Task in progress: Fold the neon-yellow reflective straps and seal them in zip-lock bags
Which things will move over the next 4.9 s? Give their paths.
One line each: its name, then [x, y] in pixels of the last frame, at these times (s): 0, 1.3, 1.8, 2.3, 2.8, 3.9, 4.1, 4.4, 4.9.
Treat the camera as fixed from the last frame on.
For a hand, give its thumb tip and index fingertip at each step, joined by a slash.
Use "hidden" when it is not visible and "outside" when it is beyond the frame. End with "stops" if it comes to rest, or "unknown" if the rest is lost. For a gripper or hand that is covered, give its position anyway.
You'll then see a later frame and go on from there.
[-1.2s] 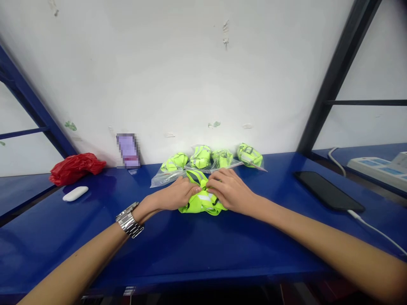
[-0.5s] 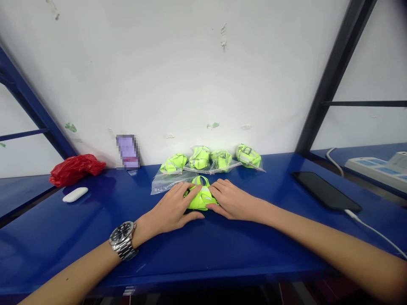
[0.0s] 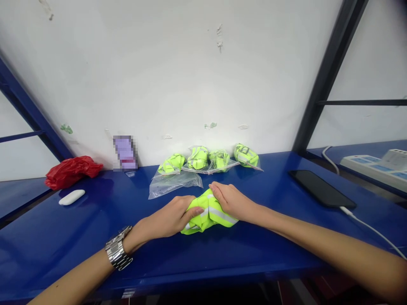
neon-yellow reflective strap: [207, 213] [206, 195] [210, 187] [216, 179] [209, 180] [214, 185] [216, 184] [217, 179] [224, 172]
left hand: [202, 209]/[194, 216] [198, 208]/[206, 184] [204, 189]/[206, 161] [217, 173]/[208, 154] [222, 176]/[205, 157] [218, 185]/[203, 153] [218, 186]/[202, 151] [215, 190]/[208, 152] [203, 189]/[194, 181]
right hand: [210, 188]/[213, 199] [209, 210]/[205, 191] [209, 194]/[207, 176] [218, 180]/[216, 171] [222, 161]/[210, 155] [221, 187]/[196, 179] [216, 189]/[200, 176] [210, 195]/[204, 175] [217, 180]/[217, 169]

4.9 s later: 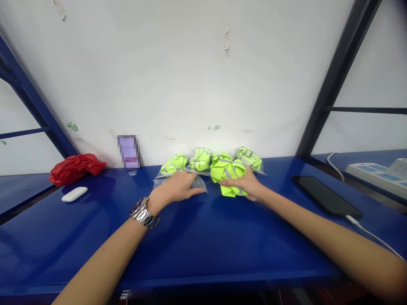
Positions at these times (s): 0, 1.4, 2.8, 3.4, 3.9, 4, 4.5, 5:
neon-yellow reflective strap: [228, 175] [226, 178] [219, 194] [222, 178] [219, 178] [219, 177] [217, 178] [217, 182]
clear zip-lock bag: [181, 182] [186, 199] [175, 190] [186, 167] [187, 168] [187, 169] [189, 187] [188, 189]
left hand: [207, 192]/[198, 183] [208, 217]/[208, 169] [213, 203]/[218, 161] [217, 182]/[210, 184] [214, 185]/[212, 188] [214, 185]/[214, 189] [225, 192]/[224, 200] [222, 190]/[220, 195]
right hand: [221, 184]/[222, 172] [232, 185]/[222, 165] [221, 189]/[210, 175] [226, 183]/[219, 165] [231, 185]/[221, 171] [231, 185]/[221, 172] [230, 183]/[221, 176] [219, 197]/[216, 178]

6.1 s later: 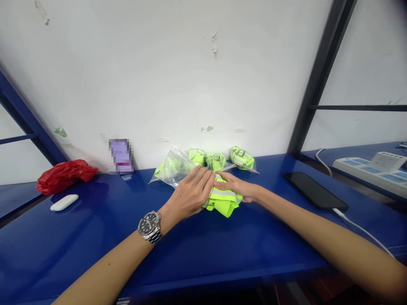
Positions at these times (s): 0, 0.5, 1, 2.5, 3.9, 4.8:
neon-yellow reflective strap: [222, 197] [221, 199] [218, 205] [216, 203] [212, 196] [213, 192]
clear zip-lock bag: [179, 169] [181, 171] [177, 174] [175, 176] [178, 178] [182, 181]
left hand: [201, 197]/[216, 176] [203, 197]/[216, 177] [205, 195]/[217, 179] [208, 194]/[220, 180] [210, 192]/[210, 167] [216, 192]/[209, 163]
right hand: [213, 186]/[209, 179] [214, 198]/[209, 179] [206, 198]/[210, 179] [208, 190]/[207, 188] [213, 191]/[207, 192] [209, 183]/[206, 182]

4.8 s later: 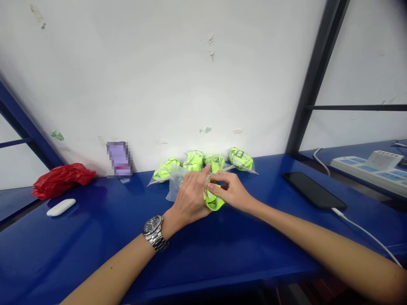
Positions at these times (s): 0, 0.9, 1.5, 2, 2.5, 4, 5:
neon-yellow reflective strap: [212, 195] [193, 185] [192, 187] [212, 192] [201, 179] [197, 186] [198, 191]
clear zip-lock bag: [181, 184] [191, 186] [190, 187] [213, 194] [204, 176] [197, 180] [198, 187]
left hand: [214, 194]/[207, 166] [219, 204]/[225, 177] [219, 205]/[231, 184] [221, 199]/[212, 168] [206, 192]/[208, 174] [172, 165]/[170, 167] [172, 171]/[174, 176]
right hand: [208, 186]/[205, 185] [211, 198]/[213, 193] [209, 199]/[214, 195] [209, 192]/[211, 185] [221, 161]/[218, 168] [214, 160]/[215, 160] [216, 167]/[217, 170]

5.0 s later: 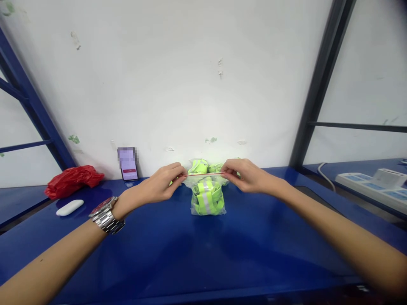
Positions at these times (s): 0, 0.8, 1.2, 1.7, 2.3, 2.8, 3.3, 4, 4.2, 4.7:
left hand: [185, 178]/[186, 182] [188, 180]/[190, 183] [189, 180]/[189, 184] [195, 181]/[194, 185] [193, 182]/[193, 186] [199, 185]/[198, 188] [200, 185]/[199, 188] [205, 185]/[203, 190] [206, 184]/[202, 190] [196, 182]/[187, 187]
right hand: [225, 176]/[226, 179] [224, 177]/[221, 178] [223, 179]/[224, 181] [218, 180]/[217, 182] [218, 180]/[219, 184] [216, 183]/[219, 186] [214, 183]/[217, 188] [211, 186]/[213, 189] [212, 183]/[214, 188] [219, 178]/[222, 181]

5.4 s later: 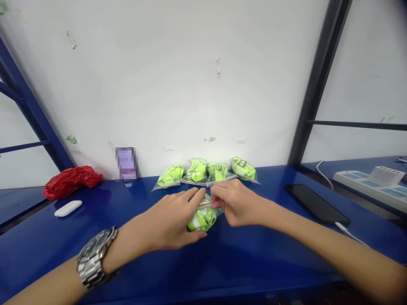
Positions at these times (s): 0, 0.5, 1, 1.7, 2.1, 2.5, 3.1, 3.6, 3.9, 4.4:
neon-yellow reflective strap: [203, 217] [139, 217] [145, 191] [156, 174] [157, 177] stops
clear zip-lock bag: [204, 214] [140, 220] [145, 192] [155, 175] stops
bagged neon-yellow strap: [170, 177] [170, 177] [158, 176] [175, 196] [180, 188] [184, 188] [188, 188] [190, 188] stops
left hand: [202, 232]/[207, 196] [125, 238]/[149, 229] [131, 206]/[142, 201] [157, 186]/[162, 176] [195, 209]/[188, 217] [193, 211]/[192, 218] [193, 211]/[196, 214] [195, 213]/[197, 214] [195, 215]/[193, 219] [185, 209]/[183, 219]
right hand: [221, 203]/[221, 207] [186, 191]/[187, 188] [173, 180]/[175, 179] [202, 206]/[205, 212] [199, 208]/[204, 214] [198, 213]/[201, 218] [200, 211]/[200, 217] [200, 212]/[202, 217] [202, 213]/[206, 219] [214, 192]/[218, 197]

